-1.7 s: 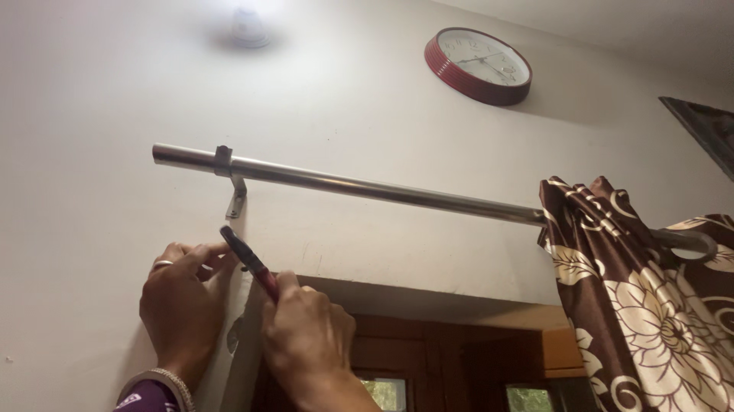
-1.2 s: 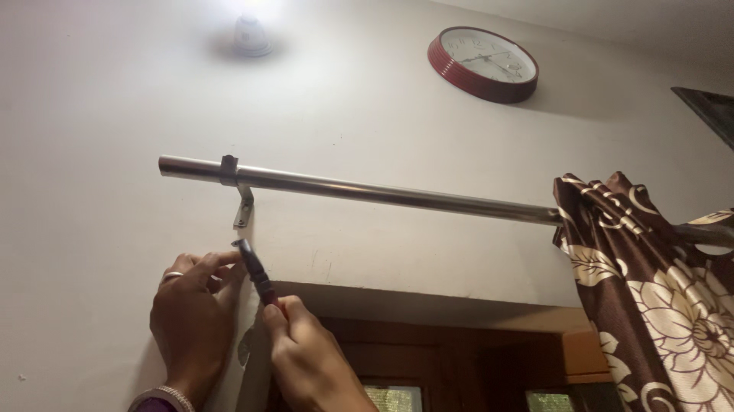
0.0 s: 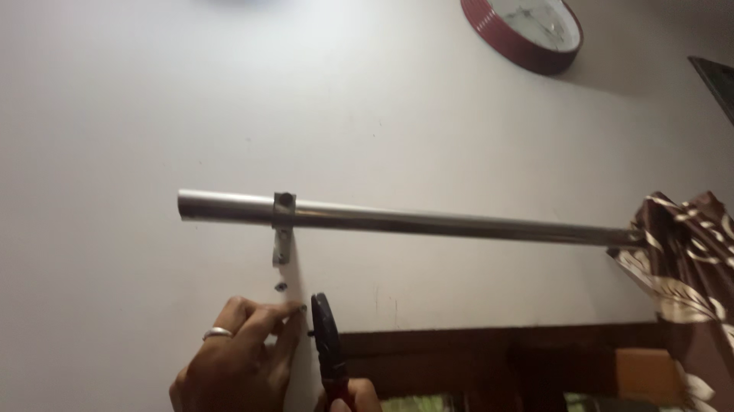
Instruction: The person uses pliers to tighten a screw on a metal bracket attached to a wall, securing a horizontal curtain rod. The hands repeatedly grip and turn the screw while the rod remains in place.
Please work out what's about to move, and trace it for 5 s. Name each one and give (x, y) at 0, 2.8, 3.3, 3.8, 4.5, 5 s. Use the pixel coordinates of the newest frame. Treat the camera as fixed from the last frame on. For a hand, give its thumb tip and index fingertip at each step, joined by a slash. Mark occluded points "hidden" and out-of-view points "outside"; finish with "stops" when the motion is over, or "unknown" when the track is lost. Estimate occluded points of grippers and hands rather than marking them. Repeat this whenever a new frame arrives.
black pliers with red handles: hidden hidden hidden hidden (274, 300) (269, 280)
small metal screw: (302, 308) (273, 304) hidden hidden hidden hidden
left hand: (296, 326)/(291, 316) (253, 338)/(260, 302) (278, 369)/(267, 308) (258, 346)/(253, 315) (240, 327)/(243, 297) (242, 326)/(246, 307)

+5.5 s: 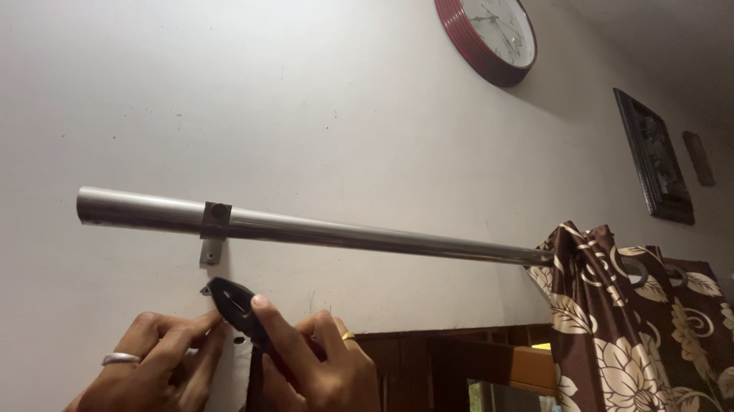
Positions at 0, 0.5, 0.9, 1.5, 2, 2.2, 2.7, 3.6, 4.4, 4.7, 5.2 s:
black pliers with red handles: (252, 324) (246, 332) (240, 333) (247, 328) (244, 324) (247, 327) (236, 328) (225, 314) (230, 303) (245, 302) (230, 304)
left hand: (210, 351)/(213, 327) (205, 352)/(203, 340) (207, 358)/(210, 349) (208, 346)/(201, 321) (209, 358)/(210, 338) (204, 354)/(211, 335) (204, 352)/(205, 330) (209, 354)/(206, 330) (214, 341)/(216, 314) (217, 337)/(215, 314) (205, 346)/(206, 311)
right hand: (264, 349)/(258, 299) (257, 353)/(255, 308) (254, 354)/(245, 311) (255, 349)/(250, 311) (253, 351)/(243, 312) (251, 356)/(251, 307) (253, 341)/(240, 304) (253, 335)/(242, 303) (252, 329)/(245, 293) (259, 323)/(256, 292) (257, 329)/(253, 296)

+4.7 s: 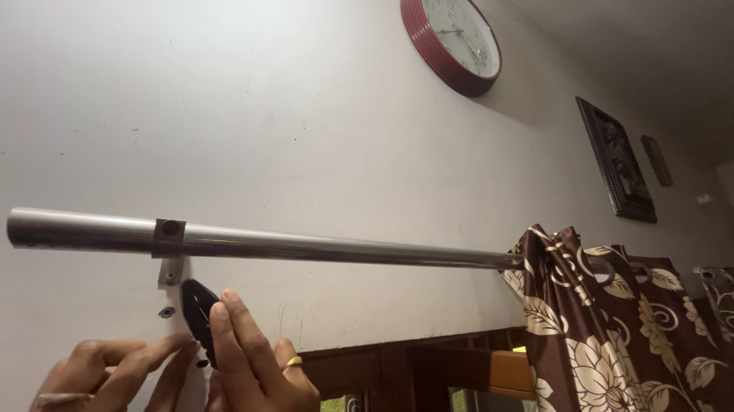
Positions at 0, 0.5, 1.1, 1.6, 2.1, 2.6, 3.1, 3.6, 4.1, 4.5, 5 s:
black pliers with red handles: (206, 325) (190, 329) (195, 330) (203, 334) (201, 331) (201, 332) (203, 331) (211, 326) (195, 332) (187, 331) (194, 329)
left hand: (179, 364)/(176, 339) (167, 374)/(167, 336) (159, 368)/(170, 339) (173, 372)/(167, 335) (173, 376)/(166, 336) (174, 374)/(170, 335) (179, 375)/(180, 342) (173, 378)/(187, 352) (174, 377)/(181, 342) (176, 376)/(169, 341) (177, 377)/(178, 349)
right hand: (223, 347)/(218, 314) (221, 353)/(215, 318) (208, 351)/(204, 315) (210, 348)/(205, 311) (207, 353)/(201, 312) (212, 360)/(211, 315) (214, 362)/(215, 313) (217, 368)/(222, 310) (203, 372)/(209, 324) (208, 358)/(200, 317) (207, 354)/(200, 312)

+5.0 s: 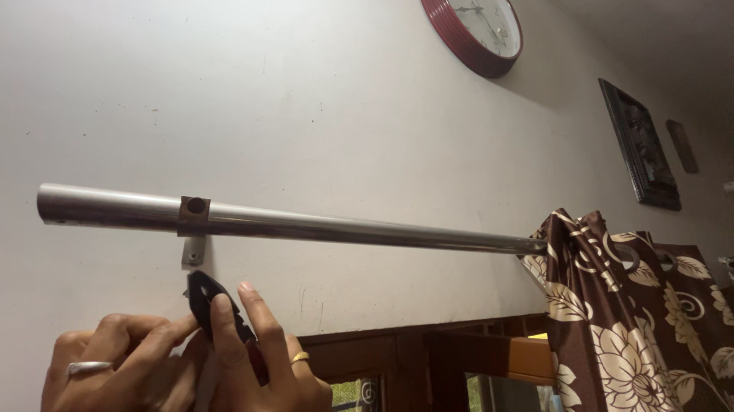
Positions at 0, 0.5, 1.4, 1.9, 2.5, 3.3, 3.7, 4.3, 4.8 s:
left hand: (197, 363)/(197, 336) (188, 364)/(198, 339) (199, 362)/(204, 340) (202, 365)/(209, 337) (193, 341)/(184, 322) (192, 333)/(186, 324) (197, 328)/(191, 320) (190, 335)/(183, 324) (191, 339)/(179, 331)
right hand: (226, 341)/(218, 299) (236, 333)/(226, 293) (229, 341)/(227, 295) (234, 336)/(235, 294) (229, 347)/(227, 294) (224, 364)/(223, 298) (230, 361)/(228, 296) (222, 373)/(220, 305) (228, 369)/(220, 299)

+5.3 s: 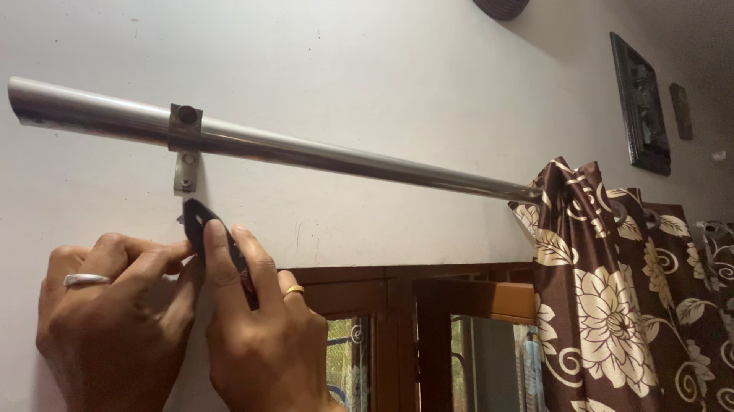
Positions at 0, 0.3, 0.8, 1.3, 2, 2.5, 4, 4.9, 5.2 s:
right hand: (228, 293)/(221, 226) (231, 291)/(228, 223) (228, 290)/(225, 222) (227, 298)/(224, 223) (238, 297)/(230, 227) (224, 293)/(224, 223) (219, 284)/(224, 217) stops

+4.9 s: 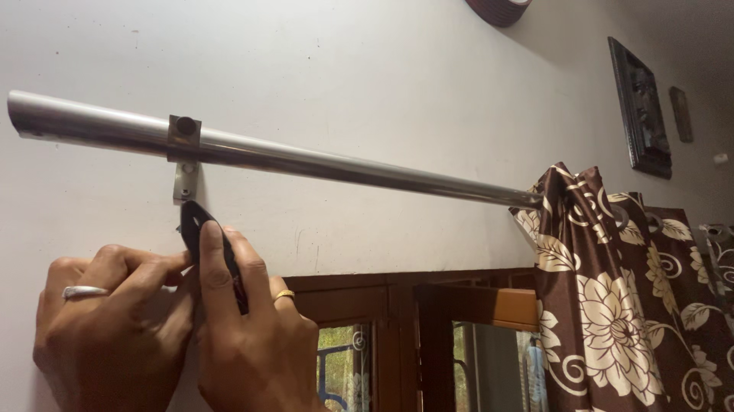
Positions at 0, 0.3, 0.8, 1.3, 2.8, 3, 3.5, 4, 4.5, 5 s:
right hand: (212, 292)/(216, 229) (214, 290)/(220, 228) (209, 285)/(217, 225) (207, 284)/(214, 226) (204, 297)/(214, 229) (201, 273)/(221, 218) (204, 292)/(213, 232) stops

